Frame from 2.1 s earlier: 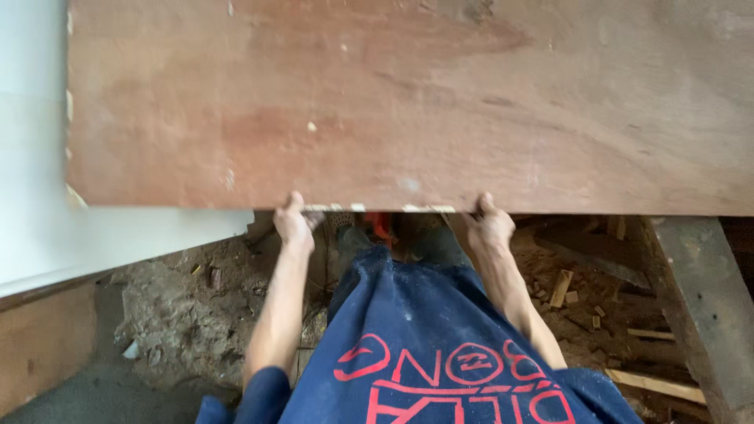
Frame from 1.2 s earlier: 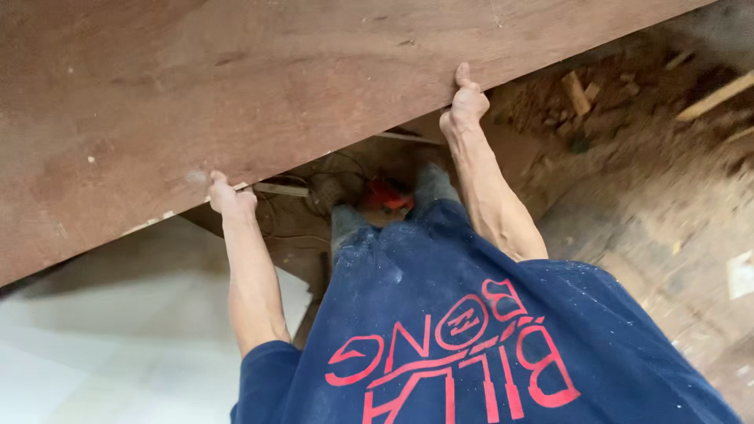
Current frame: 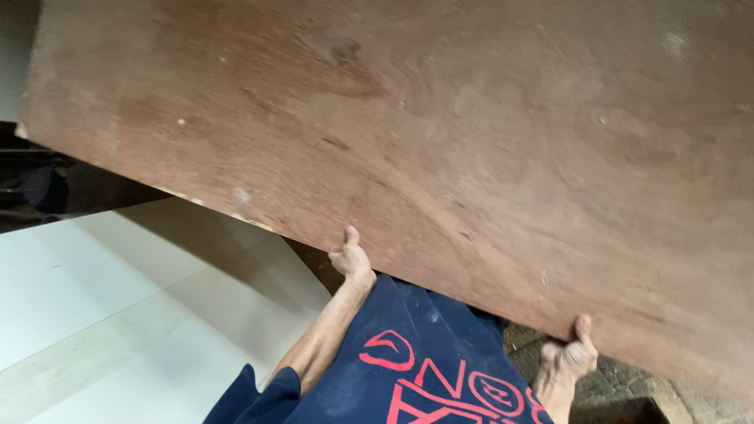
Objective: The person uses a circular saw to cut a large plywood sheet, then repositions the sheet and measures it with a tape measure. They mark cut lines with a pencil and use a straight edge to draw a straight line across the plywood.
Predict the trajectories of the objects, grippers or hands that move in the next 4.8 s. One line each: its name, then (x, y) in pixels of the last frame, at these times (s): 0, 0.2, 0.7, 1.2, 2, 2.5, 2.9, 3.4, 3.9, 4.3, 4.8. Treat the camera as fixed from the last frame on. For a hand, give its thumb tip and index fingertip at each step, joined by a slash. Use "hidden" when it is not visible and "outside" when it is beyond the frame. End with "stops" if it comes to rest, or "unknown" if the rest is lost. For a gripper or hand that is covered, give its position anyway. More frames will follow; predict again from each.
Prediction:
large brown plywood sheet: (471, 147) (478, 148) (490, 226) (498, 228) (654, 239) stops
left hand: (352, 227)/(349, 232) (358, 223)/(351, 221) (344, 204)/(328, 215) (338, 188)/(332, 190) (406, 262)/(391, 265) (359, 335)/(372, 339) (345, 343)/(343, 352) (404, 336)/(411, 317) (466, 394)/(461, 377) (401, 359)/(398, 356) (437, 361)/(431, 369)
right hand: (584, 316)/(589, 313) (576, 344)/(572, 334) (541, 319)/(529, 317) (564, 315)/(554, 309) (506, 322)/(499, 327) (447, 289)/(455, 296) (390, 334)/(392, 343) (471, 348)/(467, 354) outside outside (495, 406)/(491, 409)

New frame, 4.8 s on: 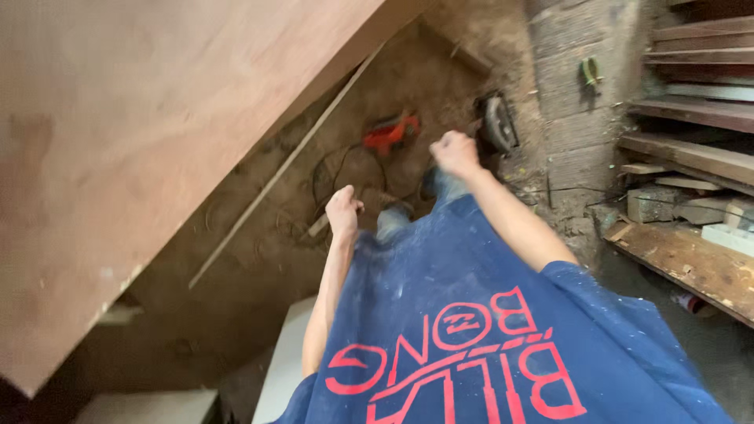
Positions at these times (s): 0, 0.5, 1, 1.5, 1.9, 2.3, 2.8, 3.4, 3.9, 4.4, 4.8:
left hand: (347, 186)/(353, 194) (474, 91)/(465, 98) outside outside outside outside outside outside outside outside outside
right hand: (436, 144)/(444, 148) (521, 71)/(523, 84) outside outside outside outside outside outside outside outside outside

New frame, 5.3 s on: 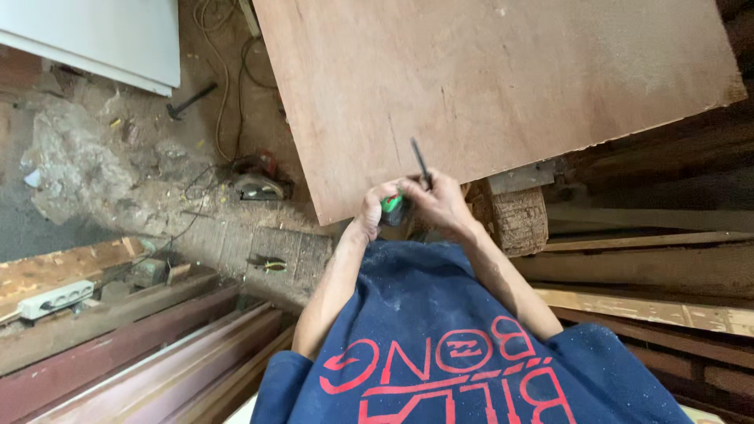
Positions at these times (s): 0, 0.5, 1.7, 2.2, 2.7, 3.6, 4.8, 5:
green and black tape measure: (394, 208) (395, 201) (375, 198) (381, 197) (372, 197) (335, 206) (313, 214) (314, 214)
black pencil: (422, 164) (421, 163) (555, 123) (543, 128) (537, 132) (408, 143) (391, 141) (392, 141)
left hand: (390, 189)/(410, 183) (402, 190)/(395, 162) (401, 179)/(396, 187) (404, 172)/(392, 185) (387, 170)/(374, 179) (338, 173)/(324, 183) (315, 184)/(309, 190) (316, 184)/(310, 189)
right hand: (407, 185)/(412, 188) (409, 186)/(410, 186) (529, 123)/(516, 133) (519, 129)/(505, 139) (522, 130)/(512, 144) (398, 145)/(393, 144) (371, 159)/(372, 158) (373, 160)/(374, 159)

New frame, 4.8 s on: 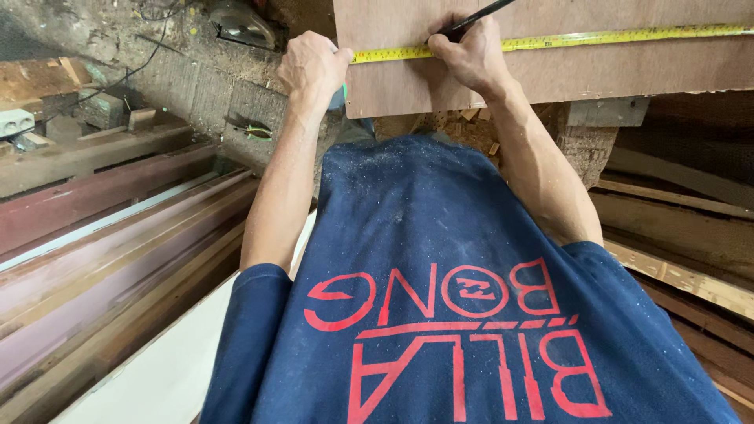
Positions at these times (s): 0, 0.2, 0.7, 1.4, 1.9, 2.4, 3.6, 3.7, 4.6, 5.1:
green and black tape measure: (338, 97) (339, 97) (341, 102) (406, 100) stops
black pencil: (474, 18) (474, 18) (556, 7) (591, 19) (515, 15) stops
left hand: (345, 52)/(334, 59) (346, 54)/(336, 58) (346, 52)/(331, 65) (417, 47)/(399, 71) (431, 45)/(405, 54) (426, 45)/(406, 63) (430, 49)/(405, 63) (431, 49)/(405, 62) (430, 48)/(406, 61) (431, 46)/(406, 54)
right hand: (435, 38)/(435, 36) (436, 39)/(437, 38) outside/(518, 7) (548, 18)/(544, 23) (478, 38)/(477, 35) (468, 37)/(470, 35) stops

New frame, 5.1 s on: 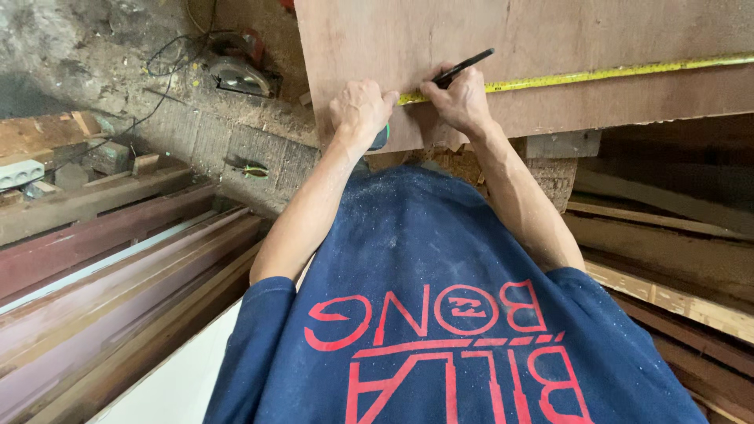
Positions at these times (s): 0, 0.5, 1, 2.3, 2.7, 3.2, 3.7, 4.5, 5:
green and black tape measure: (378, 138) (372, 135) (371, 133) (238, 53) (340, 98) (342, 127) (358, 138) (354, 129) (356, 129)
black pencil: (462, 67) (551, 59) (543, 66) outside (500, 67) (483, 74) (518, 58) (465, 54) (467, 50)
left hand: (396, 94)/(375, 102) (395, 100)/(376, 106) (404, 102)/(385, 118) (273, 15)/(251, 39) (377, 67)/(357, 81) (368, 94)/(346, 101) (375, 98)/(355, 104) (369, 83)/(349, 94) (372, 85)/(350, 93)
right hand: (428, 82)/(429, 83) (518, 49)/(509, 68) (513, 80)/(502, 92) outside/(349, 4) (458, 58)/(458, 69) (456, 92)/(443, 104) (479, 52)/(474, 58) (436, 70)/(435, 70) (430, 72)/(434, 70)

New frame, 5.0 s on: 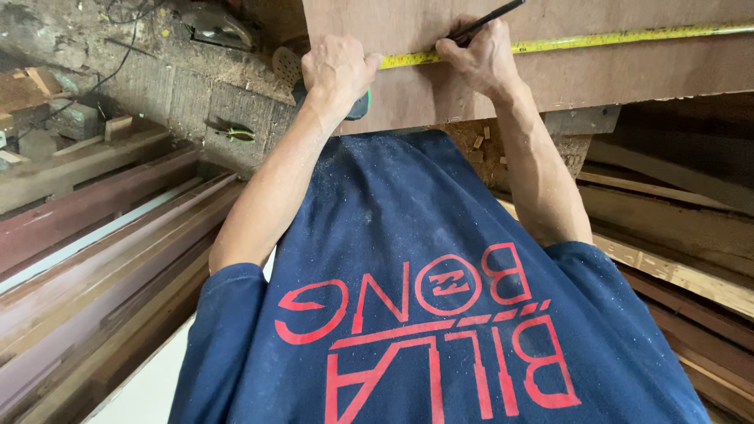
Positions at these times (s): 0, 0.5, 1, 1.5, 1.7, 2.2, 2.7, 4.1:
green and black tape measure: (358, 105) (356, 105) (357, 108) (355, 106) (354, 108) (339, 98) (212, 18) outside
black pencil: (485, 19) (481, 19) (481, 23) (484, 22) (480, 26) (592, 93) outside outside
left hand: (376, 55)/(351, 64) (376, 55)/(352, 63) (377, 59)/(353, 65) (376, 57)/(352, 69) (377, 60)/(353, 72) (381, 64)/(357, 83) outside outside
right hand: (443, 43)/(447, 40) (442, 39)/(445, 40) (442, 43)/(446, 44) (442, 39)/(445, 40) (442, 40)/(445, 43) (562, 66)/(545, 73) outside outside

